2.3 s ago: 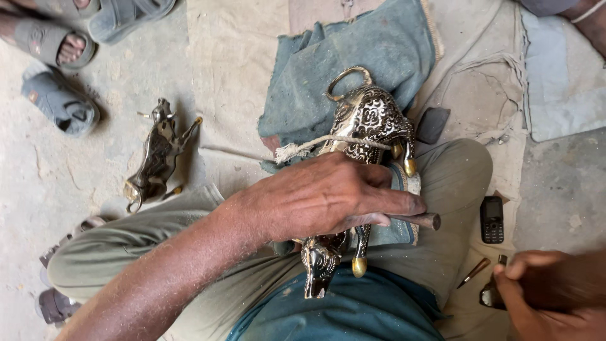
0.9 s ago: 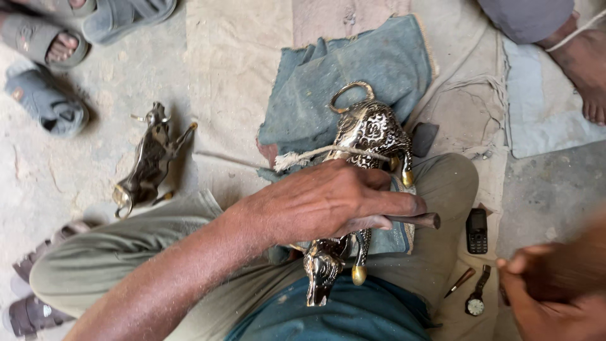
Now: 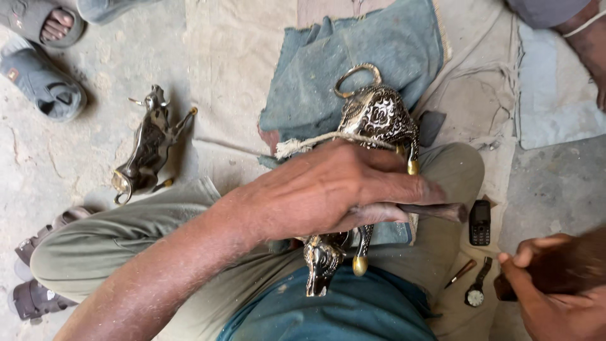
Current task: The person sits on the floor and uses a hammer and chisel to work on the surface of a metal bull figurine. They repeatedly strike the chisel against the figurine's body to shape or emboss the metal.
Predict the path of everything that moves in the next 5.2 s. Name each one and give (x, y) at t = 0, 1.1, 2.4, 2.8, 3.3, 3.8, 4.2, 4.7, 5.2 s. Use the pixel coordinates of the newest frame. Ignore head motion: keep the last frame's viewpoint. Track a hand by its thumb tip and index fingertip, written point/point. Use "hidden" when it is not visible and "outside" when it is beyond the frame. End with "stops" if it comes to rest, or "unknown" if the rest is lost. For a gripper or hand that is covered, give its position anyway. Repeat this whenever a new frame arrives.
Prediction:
metal chisel: (424, 210) (424, 204) (423, 197) (423, 198) (428, 198) (422, 172) (418, 175) stops
wooden mallet stick: (563, 269) (543, 238) (544, 228) outside outside outside (581, 191) (587, 196) (532, 202)
left hand: (405, 227)/(451, 197) (405, 222)/(441, 191) (406, 217)/(443, 183) (404, 218)/(440, 183) (406, 217)/(442, 183) (409, 201)/(432, 154) (407, 197)/(434, 151) (405, 201)/(433, 161) (402, 196)/(429, 151)
right hand: (512, 259)/(529, 253) (525, 268)/(545, 246) (544, 265)/(564, 236) (569, 263)/(584, 265) (592, 262)/outside (529, 241)/(546, 216) (544, 238)/(555, 220) (551, 243)/(567, 220) (555, 235)/(568, 212)

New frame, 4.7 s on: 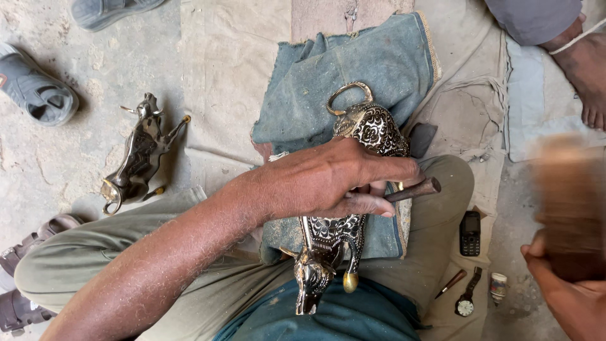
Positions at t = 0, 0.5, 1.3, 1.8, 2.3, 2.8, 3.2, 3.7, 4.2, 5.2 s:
metal chisel: (407, 192) (404, 190) (409, 187) (413, 188) (415, 191) (417, 193) (407, 190) (364, 163) (393, 172) (386, 205)
wooden mallet stick: (570, 212) (519, 216) (559, 203) (575, 237) (584, 230) (553, 218) (497, 209) (469, 224) (499, 197) (505, 214)
left hand: (392, 220)/(420, 181) (390, 214)/(417, 171) (395, 209)/(426, 164) (397, 212)/(432, 168) (399, 216)/(434, 178) (399, 217)/(435, 180) (396, 211)/(421, 174) (366, 191)/(373, 163) (379, 200)/(402, 159) (380, 225)/(408, 192)
right hand: (537, 257)/(552, 234) (540, 249)/(553, 227) (523, 251)/(534, 241) (521, 257)/(536, 240) (533, 256)/(542, 241) (554, 263)/(560, 252) (524, 266)/(534, 238) (440, 257)/(448, 236) (456, 240)/(466, 217) (513, 240)/(517, 227)

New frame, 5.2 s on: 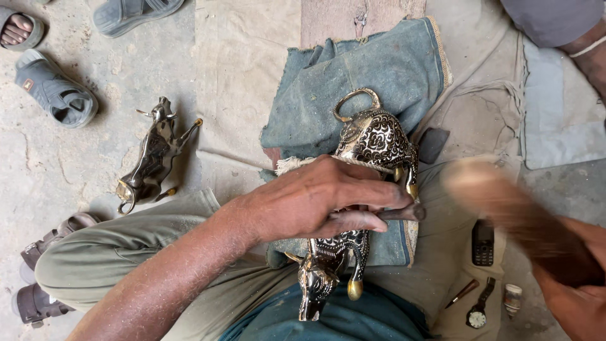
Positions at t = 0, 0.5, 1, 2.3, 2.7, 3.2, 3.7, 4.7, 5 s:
metal chisel: (396, 214) (408, 201) (404, 217) (402, 227) (408, 236) (409, 220) (396, 225) (391, 210) (395, 217)
wooden mallet stick: (523, 224) (582, 222) (584, 229) (525, 244) (526, 259) (515, 284) (555, 302) (548, 235) (590, 271)
left hand: (389, 235)/(418, 201) (395, 225)/(422, 193) (386, 234)/(424, 198) (364, 228)/(420, 214) (387, 230)/(413, 225) (389, 239)/(422, 209) (368, 238)/(415, 211) (383, 237)/(385, 204) (378, 241)/(394, 208)
right hand: (532, 252)/(536, 238) (531, 259)/(539, 244) (527, 265)/(538, 260) (479, 271)/(495, 262) (463, 283)/(479, 269) (450, 281)/(468, 278) (498, 283)/(509, 276) (489, 275)/(503, 264) (527, 260)/(543, 251)

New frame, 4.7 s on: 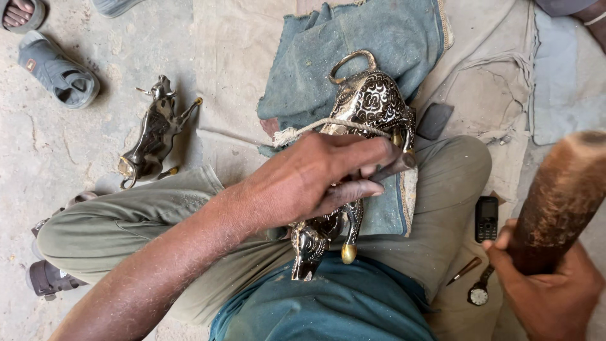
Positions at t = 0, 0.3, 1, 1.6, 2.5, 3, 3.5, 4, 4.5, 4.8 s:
metal chisel: (390, 170) (394, 176) (414, 198) (413, 156) (333, 154) (325, 150) (330, 147) (335, 142) (344, 125) (351, 133)
wooden mallet stick: (559, 204) (604, 239) (576, 251) (518, 239) (469, 75) (559, 44) (480, 131) (503, 107) (597, 193) (506, 109)
left hand: (382, 197)/(385, 164) (377, 201)/(394, 168) (386, 209)/(431, 186) (386, 197)/(417, 161) (338, 187)/(330, 151) (330, 181)/(324, 139) (335, 175)/(334, 133) (337, 171)/(338, 124) (340, 157)/(351, 111) (343, 164)/(357, 119)
right hand: (496, 247)/(511, 235) (536, 232)/(553, 221) (515, 256)/(538, 240) (451, 259)/(467, 246) (526, 122)/(521, 102) (527, 144)/(508, 117) (539, 154)/(535, 133) (536, 138)/(545, 120) (552, 148)/(565, 132) (543, 135)/(550, 115)

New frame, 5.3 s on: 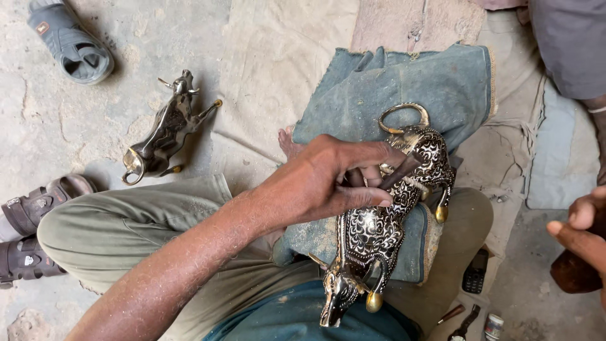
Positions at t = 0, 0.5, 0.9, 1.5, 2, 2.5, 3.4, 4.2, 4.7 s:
metal chisel: (398, 173) (374, 168) (365, 166) (359, 183) (356, 178) (348, 203) (353, 212) (425, 252) (423, 249)
wooden mallet stick: (580, 265) (566, 91) (576, 67) (455, 120) (579, 162) (486, 107) (551, 112) (541, 289) (558, 313)
left hand: (389, 203)/(408, 159) (373, 200)/(370, 166) (370, 196)/(363, 162) (365, 210)/(356, 179) (366, 205)/(351, 192) (365, 228)/(337, 224) (368, 234)/(345, 232) (400, 270)/(450, 246) (400, 269)/(447, 241)
right hand: (551, 222)/(565, 214) (544, 186)/(553, 182) (538, 154)/(517, 119) (539, 172)/(534, 144) (540, 120)/(536, 74) (531, 170)/(515, 126) (494, 185)/(492, 128) (473, 307)/(497, 268) (480, 327)/(507, 316)

